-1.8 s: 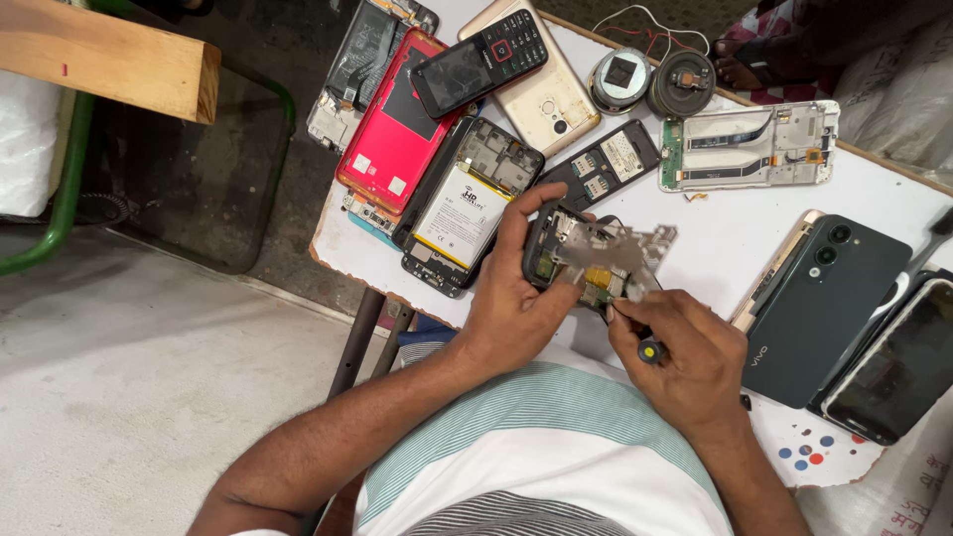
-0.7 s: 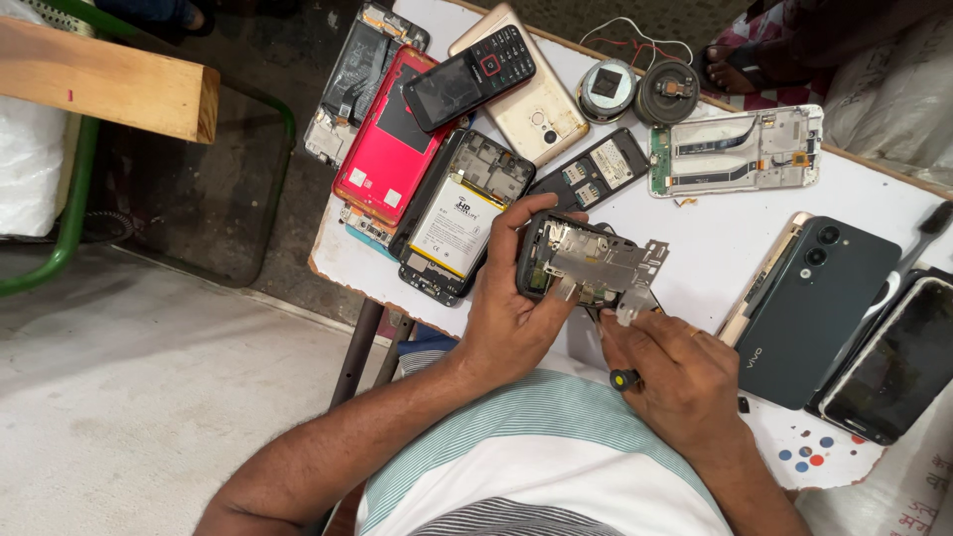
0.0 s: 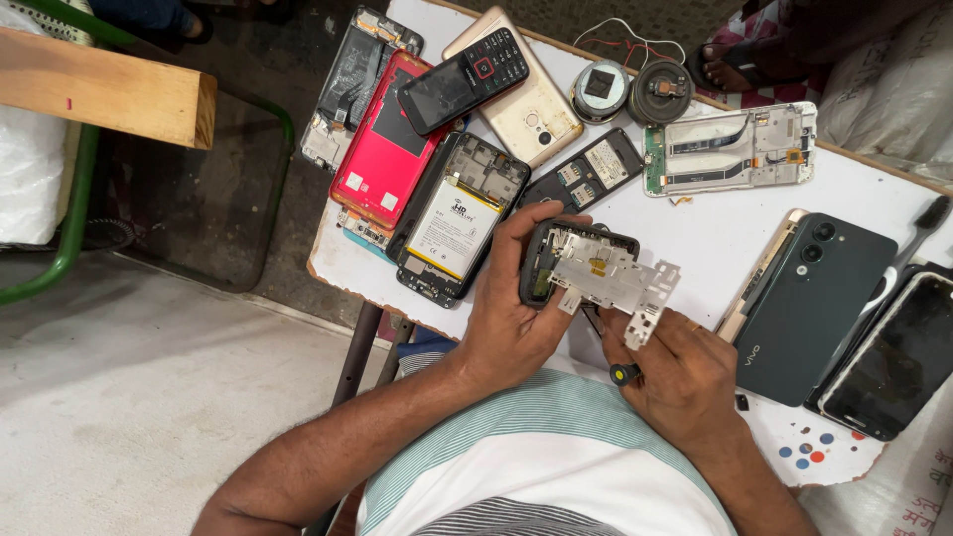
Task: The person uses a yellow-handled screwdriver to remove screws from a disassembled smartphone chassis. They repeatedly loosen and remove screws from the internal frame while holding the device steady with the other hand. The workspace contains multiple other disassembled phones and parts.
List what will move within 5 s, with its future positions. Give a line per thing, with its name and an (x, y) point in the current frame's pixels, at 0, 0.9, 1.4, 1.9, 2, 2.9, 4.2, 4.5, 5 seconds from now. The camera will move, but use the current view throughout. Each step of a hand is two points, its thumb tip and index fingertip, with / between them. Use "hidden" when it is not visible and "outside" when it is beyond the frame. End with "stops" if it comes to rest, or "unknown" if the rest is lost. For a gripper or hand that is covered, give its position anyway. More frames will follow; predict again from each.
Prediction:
yellow and black screwdriver: (624, 374) (613, 366) (636, 400) (674, 367) (672, 364) (640, 312) (627, 317) stops
left hand: (568, 287)/(554, 206) (572, 292)/(562, 220) (559, 275)/(544, 198) (568, 270)/(560, 214) (579, 280)/(570, 215) (580, 273)/(577, 186) (583, 263)/(572, 204) (577, 262)/(571, 197) (580, 254)/(565, 191)
right hand: (606, 329)/(612, 310) (608, 340)/(612, 328) (605, 338)/(611, 332) (624, 328)/(632, 309) (623, 324)/(628, 306) (605, 313)/(606, 309) (598, 321)/(601, 305) (602, 316)/(600, 297) (596, 318)/(602, 295)

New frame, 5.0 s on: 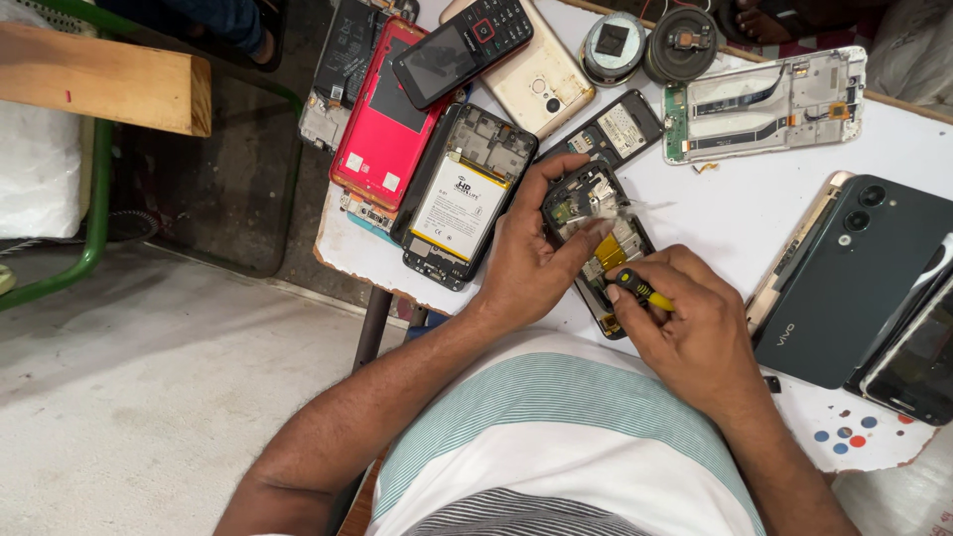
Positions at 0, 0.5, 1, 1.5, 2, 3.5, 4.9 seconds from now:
black open smartphone chassis with dangling metal shield: (602, 247) (602, 249) (601, 248) (600, 244) (598, 242) (652, 244) (634, 233)
yellow and black screwdriver: (645, 290) (633, 280) (638, 285) (643, 286) (653, 286) (700, 276) (694, 287)
left hand: (599, 228)/(581, 160) (589, 232)/(583, 158) (602, 225)/(581, 155) (595, 222)/(578, 153) (596, 217)/(572, 146) (669, 230)/(683, 150) (631, 226)/(621, 153)
right hand: (617, 295)/(624, 270) (626, 295)/(631, 265) (620, 293)/(622, 264) (623, 295)/(625, 269) (616, 282)/(618, 267) (633, 292)/(645, 230) (634, 293)/(667, 220)

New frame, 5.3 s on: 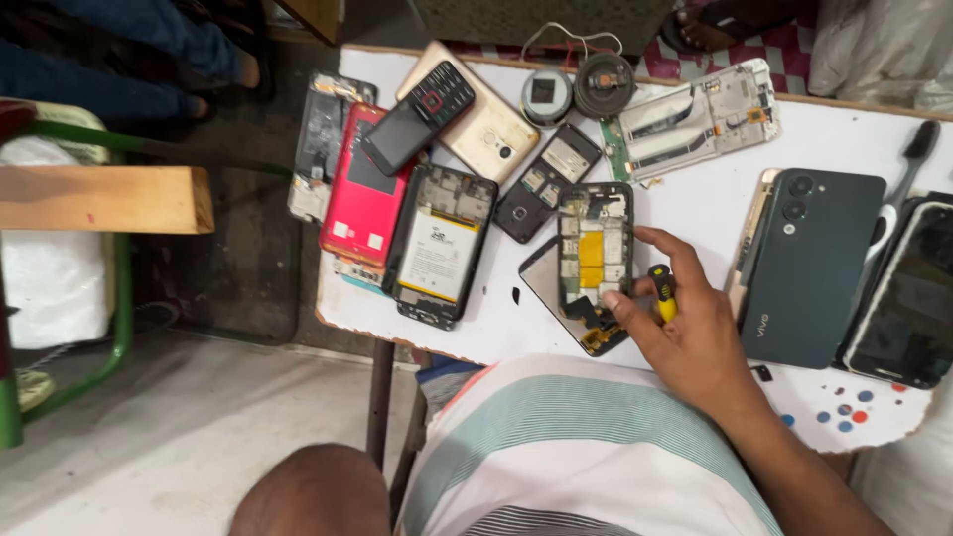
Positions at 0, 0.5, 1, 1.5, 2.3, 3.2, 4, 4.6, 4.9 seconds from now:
black open smartphone chassis with dangling metal shield: (596, 250) (623, 244) (601, 247) (601, 247) (601, 247) (601, 247) (601, 247) (601, 247) (608, 253)
yellow and black screwdriver: (664, 293) (673, 310) (659, 300) (652, 310) (644, 316) (634, 310) (651, 305) (660, 300) (660, 303)
left hand: (550, 317)/(523, 240) (565, 337)/(557, 278) (569, 295)/(572, 276) (589, 318)/(585, 315) (584, 314)/(585, 313) (591, 336)/(586, 325) (587, 324)/(584, 318) (554, 259)/(546, 244) (586, 254)/(567, 229)
right hand: (616, 305)/(644, 238) (628, 306)/(625, 274) (622, 304)/(612, 299) (615, 319)/(604, 307) (607, 319)/(602, 312) (606, 320)/(603, 317) (611, 316)/(606, 303) (617, 310)/(616, 294) (616, 312)/(615, 295)

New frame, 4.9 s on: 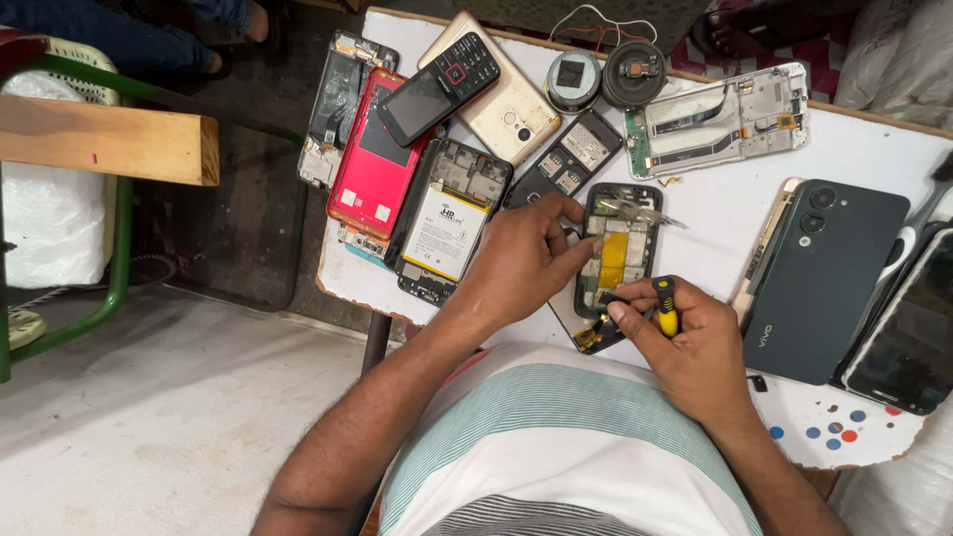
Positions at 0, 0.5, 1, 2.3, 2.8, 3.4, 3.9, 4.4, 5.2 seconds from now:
black open smartphone chassis with dangling metal shield: (618, 252) (600, 263) (598, 263) (605, 260) stops
left hand: (595, 251)/(577, 223) (578, 284)/(565, 219) (576, 314)/(560, 215) (592, 305)/(580, 237) (586, 312)/(579, 237) stops

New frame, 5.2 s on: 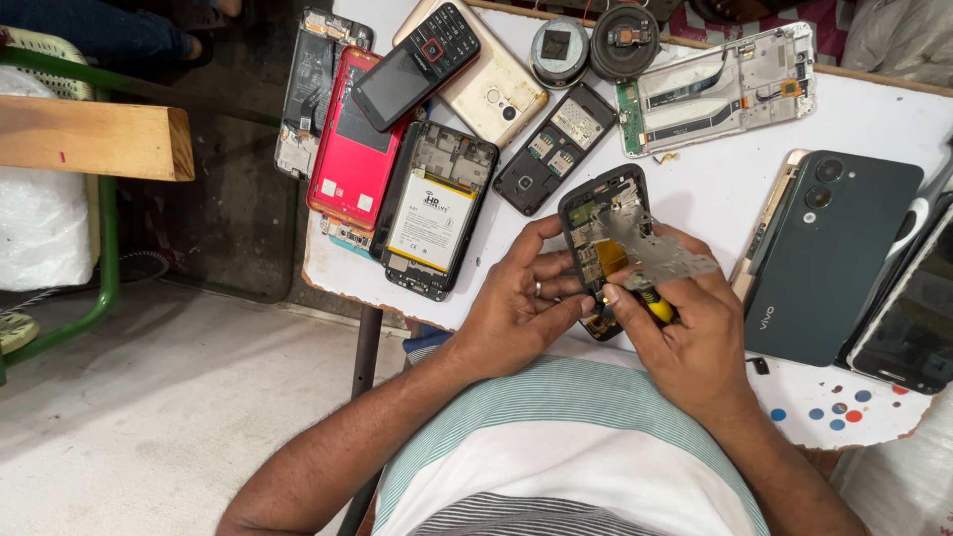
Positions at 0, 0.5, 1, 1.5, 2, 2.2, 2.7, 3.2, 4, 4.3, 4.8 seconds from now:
black open smartphone chassis with dangling metal shield: (610, 244) (610, 241) (610, 239) (605, 235) (602, 230) (604, 230) (606, 232) (643, 248) (647, 251) (645, 245) (658, 236)
yellow and black screwdriver: (654, 302) (646, 300) (642, 291) (637, 289) (634, 284) (634, 282) (654, 272) (681, 274) (684, 271) (685, 273) (698, 266)
left hand: (583, 302)/(574, 220) (583, 299)/(574, 219) (587, 297)/(574, 216) (589, 294)/(574, 214) (587, 291)/(565, 209) (585, 291)/(567, 209) (587, 296)/(573, 209) (587, 299)/(601, 218) (587, 299)/(600, 215) (591, 299)/(601, 220) (604, 291)/(606, 233)
right hand: (615, 295)/(621, 270) (611, 296)/(613, 271) (612, 284)/(621, 263) (617, 289)/(618, 268) (615, 288)/(619, 264) (613, 282)/(617, 262) (612, 283)/(645, 226) (613, 287)/(648, 219) (610, 285)/(635, 234) (616, 285)/(633, 229) (636, 270)/(653, 235)

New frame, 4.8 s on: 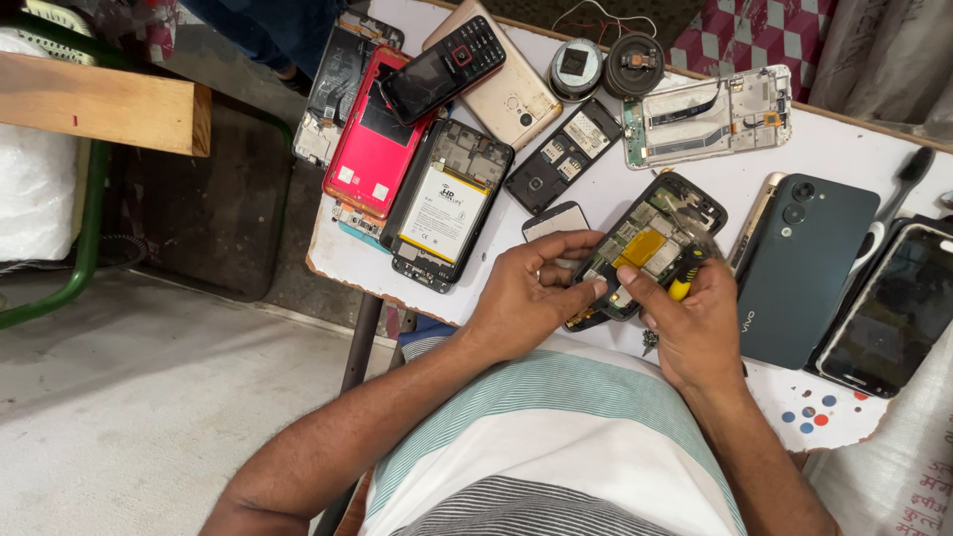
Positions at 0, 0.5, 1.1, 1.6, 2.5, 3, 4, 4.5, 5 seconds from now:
black open smartphone chassis with dangling metal shield: (651, 246) (653, 254) (651, 257) (654, 256) (652, 254) (637, 246) (595, 238) (593, 233) (612, 245)
yellow and black screwdriver: (685, 275) (681, 282) (680, 283) (679, 282) (680, 281) (677, 293) (659, 301) (665, 299) (667, 299)
left hand: (599, 292)/(603, 240) (596, 291)/(610, 250) (596, 294)/(608, 255) (592, 291)/(607, 254) (588, 287)/(606, 251) (582, 292)/(591, 241) (562, 276)/(574, 231) (552, 278)/(574, 230) (564, 282)/(575, 230)
right hand: (629, 276)/(646, 245) (615, 284)/(639, 251) (610, 285)/(634, 250) (613, 283)/(638, 249) (607, 281)/(643, 244) (612, 290)/(643, 250) (613, 296)/(611, 281) (627, 289)/(630, 276) (629, 289)/(628, 276)

